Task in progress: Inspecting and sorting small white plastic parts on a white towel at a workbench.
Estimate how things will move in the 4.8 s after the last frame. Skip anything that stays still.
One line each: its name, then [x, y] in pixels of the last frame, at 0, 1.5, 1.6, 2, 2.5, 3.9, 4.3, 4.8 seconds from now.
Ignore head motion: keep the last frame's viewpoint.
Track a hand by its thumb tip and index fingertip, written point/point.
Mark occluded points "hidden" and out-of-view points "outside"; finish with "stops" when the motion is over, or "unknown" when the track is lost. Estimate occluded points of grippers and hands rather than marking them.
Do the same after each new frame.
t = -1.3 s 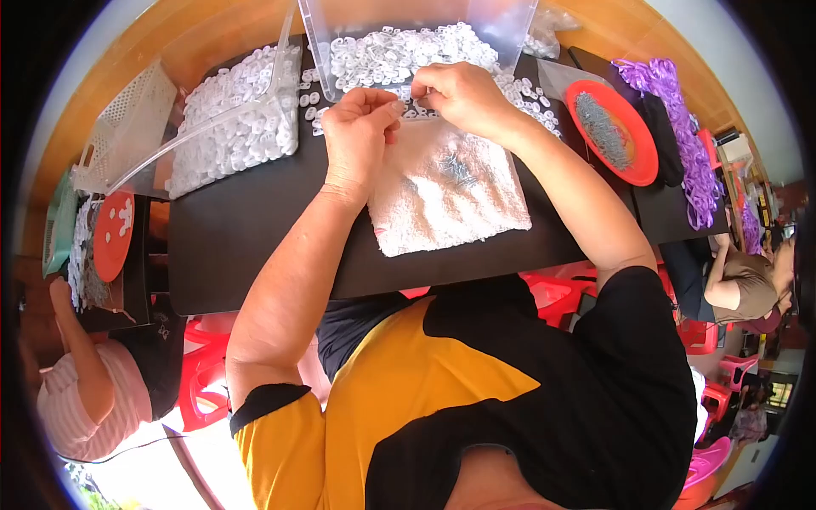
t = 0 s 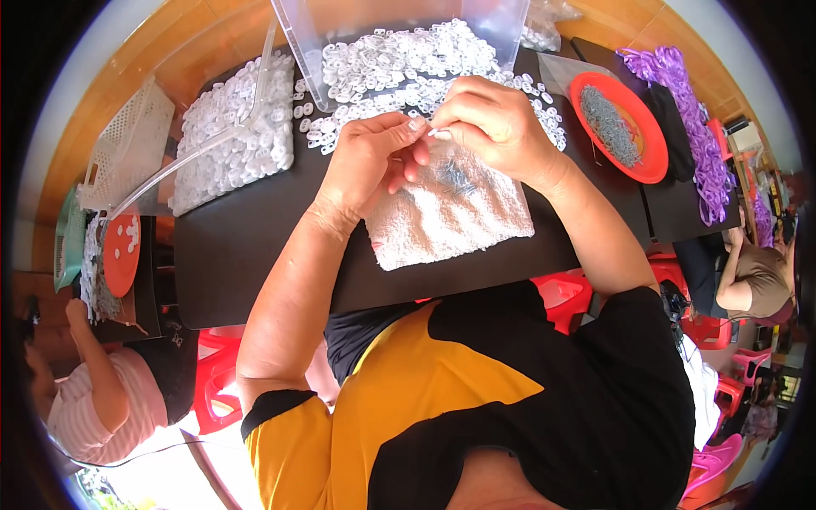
small white plastic part: [426, 127] [421, 132] [421, 133] hidden hidden [411, 121] stops
left hand: [423, 124]/[429, 138] [411, 127]/[413, 129] [411, 126]/[413, 128] [390, 111]/[394, 113] [370, 104]/[377, 106] [405, 126]/[404, 123] stops
right hand: [448, 126]/[448, 123] [468, 137]/[471, 134] [468, 136]/[472, 134] [452, 137]/[448, 129] [380, 164]/[375, 160] [425, 120]/[423, 122] stops

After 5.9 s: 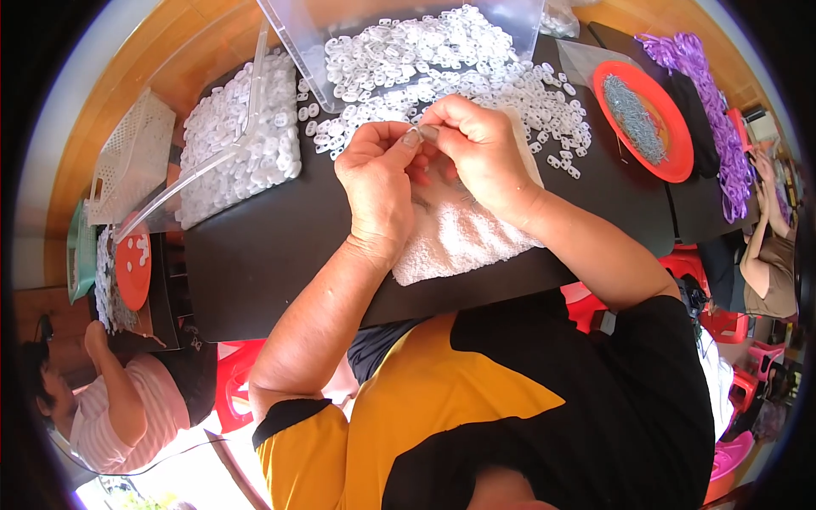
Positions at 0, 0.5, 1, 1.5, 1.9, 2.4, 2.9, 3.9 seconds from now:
small white plastic part: [417, 129] [423, 131] [424, 135] [422, 136] [424, 132] [424, 139] [424, 146] [426, 136]
left hand: [415, 133]/[412, 133] [416, 131]/[413, 127] [421, 138]/[420, 137] [419, 139]/[418, 135] [421, 136]/[422, 140] [426, 143]/[424, 150] [424, 150]/[421, 156] [425, 139]/[425, 149]
right hand: [435, 134]/[426, 133] [442, 127]/[431, 128] [450, 137]/[435, 130] [446, 136]/[434, 131] [454, 134]/[442, 126] [453, 142]/[441, 134] [454, 147]/[442, 138] [447, 141]/[441, 141]

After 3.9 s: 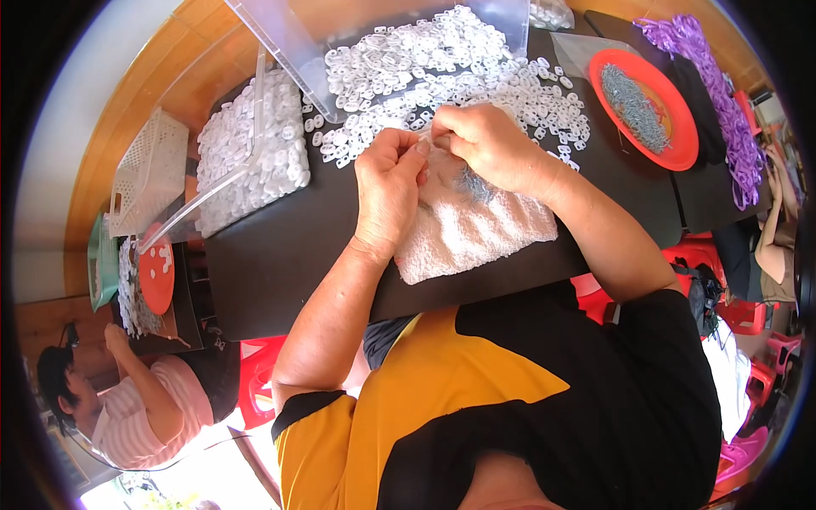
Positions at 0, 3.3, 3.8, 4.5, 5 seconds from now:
right hand: [446, 143]/[441, 142] [539, 114]/[541, 99] [548, 103]/[545, 98] [537, 100]/[541, 93] [496, 112]/[488, 111]

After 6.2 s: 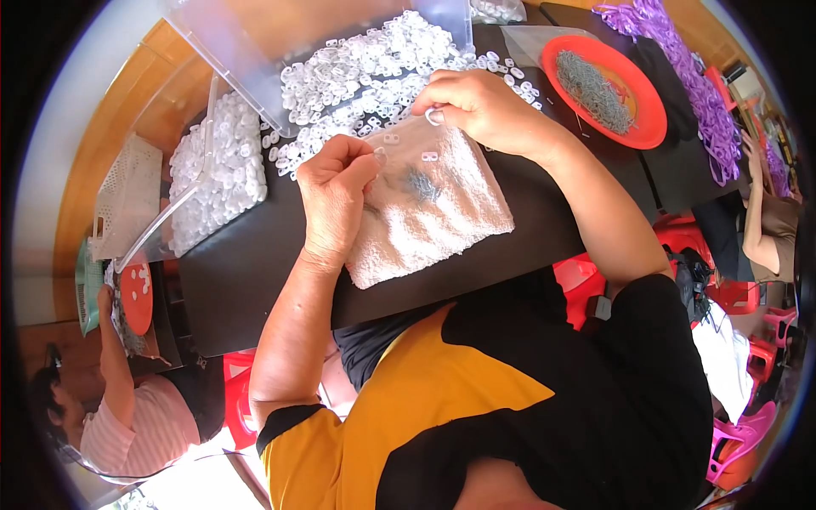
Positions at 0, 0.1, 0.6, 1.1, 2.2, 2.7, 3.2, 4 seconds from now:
white plastic ring piece: [435, 116] [430, 111] [438, 122] [405, 131] [405, 141] hidden hidden hidden
left hand: [377, 156]/[375, 163] [376, 155]/[373, 161] [370, 148]/[371, 150] [378, 143]/[381, 150] [386, 145]/[386, 150] [387, 149]/[387, 155] [383, 145]/[386, 152] [375, 144]/[378, 148]
right hand: [438, 108]/[424, 104] [432, 109]/[418, 105] [443, 116]/[430, 115] [408, 129]/[403, 120] [418, 137]/[403, 132] [413, 154]/[404, 139] [424, 114]/[416, 115] [426, 123]/[427, 119]

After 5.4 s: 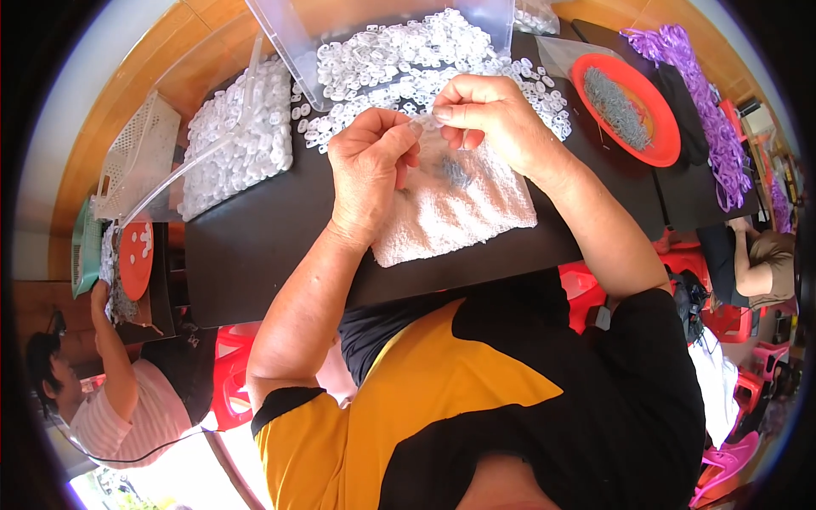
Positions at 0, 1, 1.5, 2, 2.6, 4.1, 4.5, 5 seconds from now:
white plastic part with holes: [427, 120] [424, 120] [423, 122] [426, 135] [425, 141] [423, 163] [421, 155] [423, 124]
left hand: [414, 126]/[414, 130] [417, 126]/[412, 118] [429, 137]/[417, 110] [437, 148]/[423, 121] [445, 156]/[427, 123] [445, 182]/[421, 155] [443, 169]/[422, 144] [417, 134]/[417, 134]
right hand: [440, 111]/[440, 121] [434, 114]/[436, 124] [435, 111]/[433, 128] [432, 120]/[438, 142] [433, 122]/[437, 148] [425, 151]/[434, 169] [424, 143]/[432, 162] [433, 126]/[436, 133]

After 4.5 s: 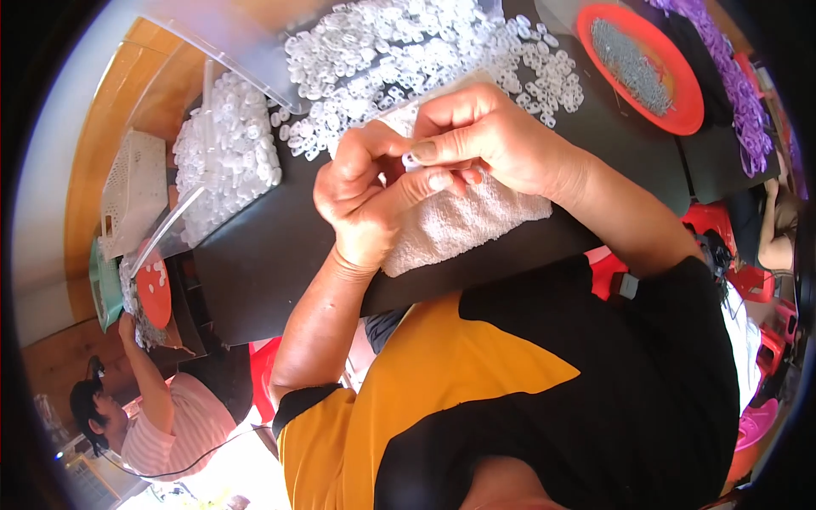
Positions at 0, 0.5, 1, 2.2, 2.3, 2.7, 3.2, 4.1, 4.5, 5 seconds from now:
white plastic part with holes: [412, 161] [411, 120] [412, 125] [407, 117] [408, 117] [410, 116] [410, 120] [407, 125] hidden hidden
left hand: [439, 173]/[411, 151] [406, 131]/[406, 130] [410, 133]/[416, 135] [397, 124]/[405, 127] [398, 124]/[405, 128] [399, 117]/[403, 119] [405, 123]/[408, 126] [405, 127]/[408, 131] [389, 120]/[398, 124] [396, 123]/[400, 126]
right hand: [414, 147]/[426, 165] [422, 121]/[427, 127] [422, 124]/[424, 123] [436, 120]/[430, 110] [437, 124]/[433, 114] [434, 115]/[428, 110] [436, 125]/[433, 116] [428, 129]/[428, 121] [474, 75]/[469, 75] [466, 105]/[463, 98]

